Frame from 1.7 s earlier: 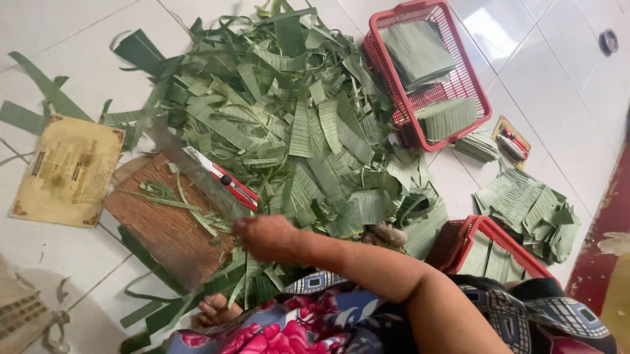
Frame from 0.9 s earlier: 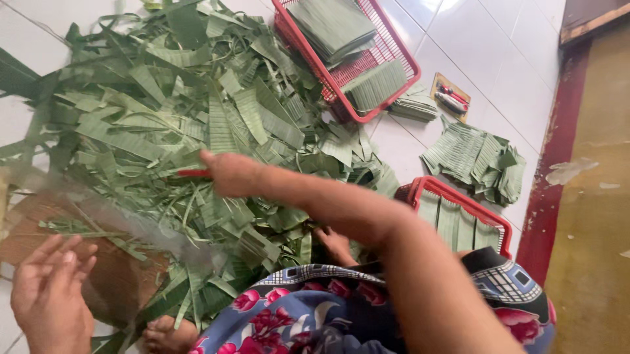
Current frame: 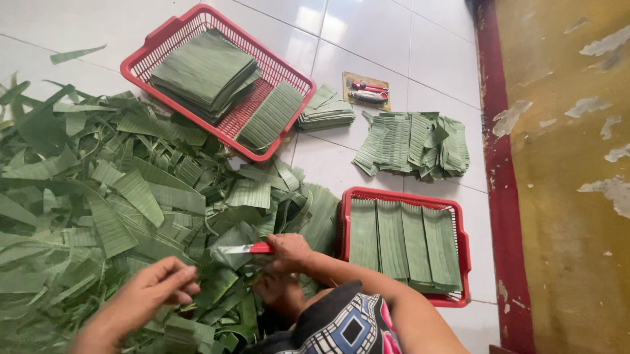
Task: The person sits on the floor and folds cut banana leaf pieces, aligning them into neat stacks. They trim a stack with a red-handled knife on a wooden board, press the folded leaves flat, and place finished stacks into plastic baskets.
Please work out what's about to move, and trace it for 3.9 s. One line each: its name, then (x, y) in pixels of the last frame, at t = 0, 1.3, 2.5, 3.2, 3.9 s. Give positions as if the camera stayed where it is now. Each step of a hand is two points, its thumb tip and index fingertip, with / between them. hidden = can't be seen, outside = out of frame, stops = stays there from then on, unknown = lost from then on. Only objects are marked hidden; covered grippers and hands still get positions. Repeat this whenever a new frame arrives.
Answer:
red-handled utility knife: (256, 249) (205, 217) (201, 217) (258, 212) (258, 212)
cylindrical sharpening stone: hidden (172, 242) (182, 236) (160, 229) (157, 216)
left hand: (191, 271)/(188, 282) (150, 248)/(174, 242) (161, 243)/(182, 239) (161, 231)/(152, 225) (217, 203)/(196, 177)
right hand: (266, 265)/(270, 247) (219, 243)/(200, 223) (222, 244)/(203, 222) (267, 192)/(272, 194) (325, 141)/(321, 113)

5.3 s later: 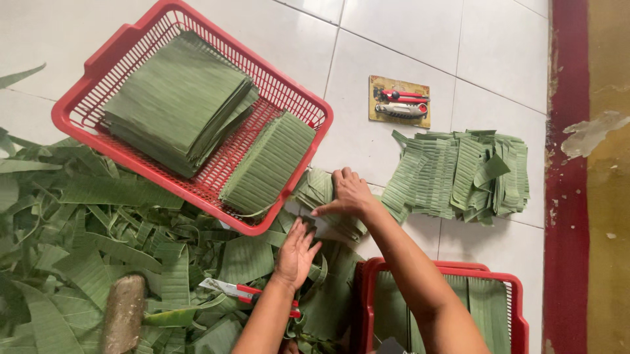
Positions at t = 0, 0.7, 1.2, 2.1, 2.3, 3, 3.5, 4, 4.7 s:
stack of narrow banana leaf pieces: (330, 202) (333, 234) outside outside outside outside outside outside outside
left hand: (297, 227)/(302, 218) (321, 254)/(307, 225) outside/(84, 326) outside outside outside outside outside outside
right hand: (315, 216)/(338, 180) (347, 234)/(336, 191) (137, 320)/(117, 309) outside outside outside outside outside outside

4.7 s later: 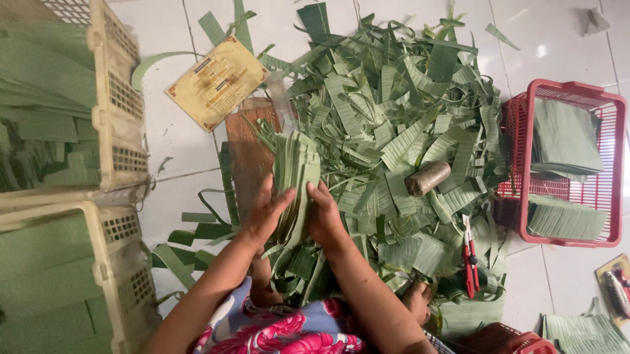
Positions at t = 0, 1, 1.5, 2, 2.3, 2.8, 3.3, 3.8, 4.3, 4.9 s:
long metal ruler: (283, 113) (283, 113) (283, 113) (293, 152) (332, 134) (326, 141) stops
stack of narrow banana leaf pieces: (294, 185) (334, 196) (295, 177) (254, 180) (282, 172) (281, 187) (269, 177) (258, 180) (265, 184) (266, 170)
left hand: (289, 190)/(284, 174) (271, 179)/(263, 167) (300, 204)/(283, 176) (254, 197)/(235, 159) (260, 193)/(264, 157) (263, 190)/(279, 169) (261, 187)/(256, 151) (250, 192)/(246, 157) (251, 185)/(247, 168) (246, 149)/(246, 128)
right hand: (311, 185)/(300, 174) (346, 188)/(309, 180) (304, 190)/(301, 173) (301, 201)/(315, 179) (335, 183)/(357, 162) (287, 204)/(288, 161) (292, 201)/(294, 169) (282, 201)/(280, 163) (298, 200)/(300, 174) (275, 197)/(278, 185)

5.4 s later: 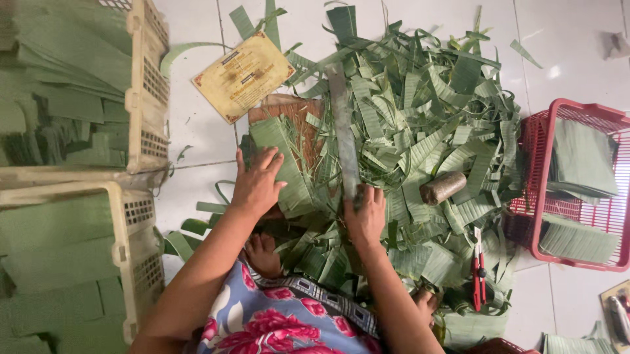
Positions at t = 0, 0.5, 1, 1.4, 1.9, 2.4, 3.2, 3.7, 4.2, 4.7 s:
red-handled utility knife: (479, 269) (479, 269) (479, 269) (479, 269) (471, 269) (392, 174) (292, 147) (289, 145) (305, 185) (317, 222)
long metal ruler: (345, 143) (309, 129) (278, 150) (275, 158) (280, 161) (282, 162) (279, 160) (276, 151) (283, 163) (285, 162)
stack of narrow banana leaf pieces: (282, 165) (280, 166) (273, 164) (271, 163) (273, 163) (277, 165) (265, 153) (261, 145) (276, 165) (280, 166)
left hand: (283, 183)/(279, 155) (283, 188)/(277, 159) (280, 192)/(271, 147) (280, 192)/(263, 145) (283, 196)/(265, 142) (284, 195)/(270, 143) stops
right hand: (343, 197)/(357, 186) (327, 206)/(326, 206) (301, 218)/(305, 217) (370, 201)/(372, 204) (464, 265)/(479, 273) (380, 180)/(387, 177) (288, 158)/(300, 154) (286, 155)/(297, 148) (303, 199)/(313, 193) (316, 239)/(324, 227)

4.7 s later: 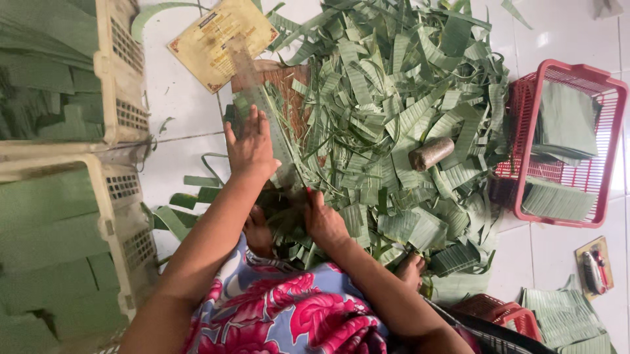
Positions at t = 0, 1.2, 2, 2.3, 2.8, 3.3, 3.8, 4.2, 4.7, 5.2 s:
red-handled utility knife: (308, 193) (277, 115) (299, 143) (275, 110) (298, 164) (306, 154) (277, 116) (322, 212) (276, 116) (337, 158)
long metal ruler: (273, 133) (266, 120) (273, 130) (265, 116) (273, 133) (272, 133) (267, 122) (273, 132) (267, 126) (269, 126)
stack of narrow banana leaf pieces: (268, 138) (250, 118) (268, 131) (252, 118) (269, 134) (270, 134) (254, 122) (270, 135) (256, 120) (262, 138)
right hand: (308, 210)/(315, 199) (275, 126)/(286, 120) (297, 158)/(307, 153) (271, 116)/(282, 110) (296, 177)/(303, 167) (305, 168)/(315, 163) (273, 126)/(284, 122) (319, 220)/(326, 209) (274, 132)/(279, 127) (322, 172)/(325, 165)

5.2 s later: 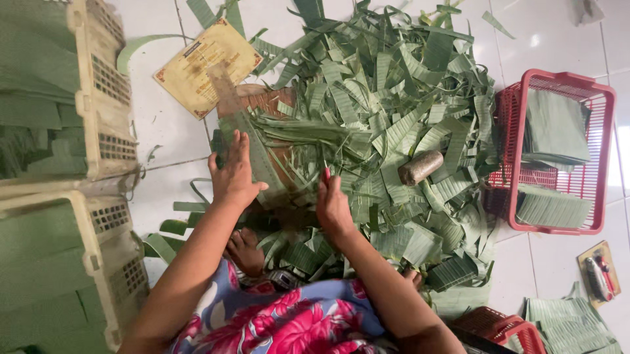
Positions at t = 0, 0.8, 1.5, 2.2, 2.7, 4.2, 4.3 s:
red-handled utility knife: (327, 175) (331, 150) (331, 150) (331, 150) (331, 150) (331, 150) (330, 133)
long metal ruler: (256, 149) (248, 146) (305, 124) (305, 124) (305, 124) (305, 124) hidden
stack of narrow banana leaf pieces: (252, 159) (248, 157) (245, 152) (232, 145) (266, 145) hidden hidden
left hand: (266, 186)/(242, 134) (261, 192)/(238, 132) (256, 191)/(239, 142) (251, 192)/(211, 155) (252, 158)/(237, 145) unknown
right hand: (314, 189)/(316, 182) (274, 206)/(282, 172) (249, 180)/(276, 161) (252, 172)/(264, 149) (268, 157)/(285, 122) (283, 185)/(286, 163) (318, 171)/(326, 149)

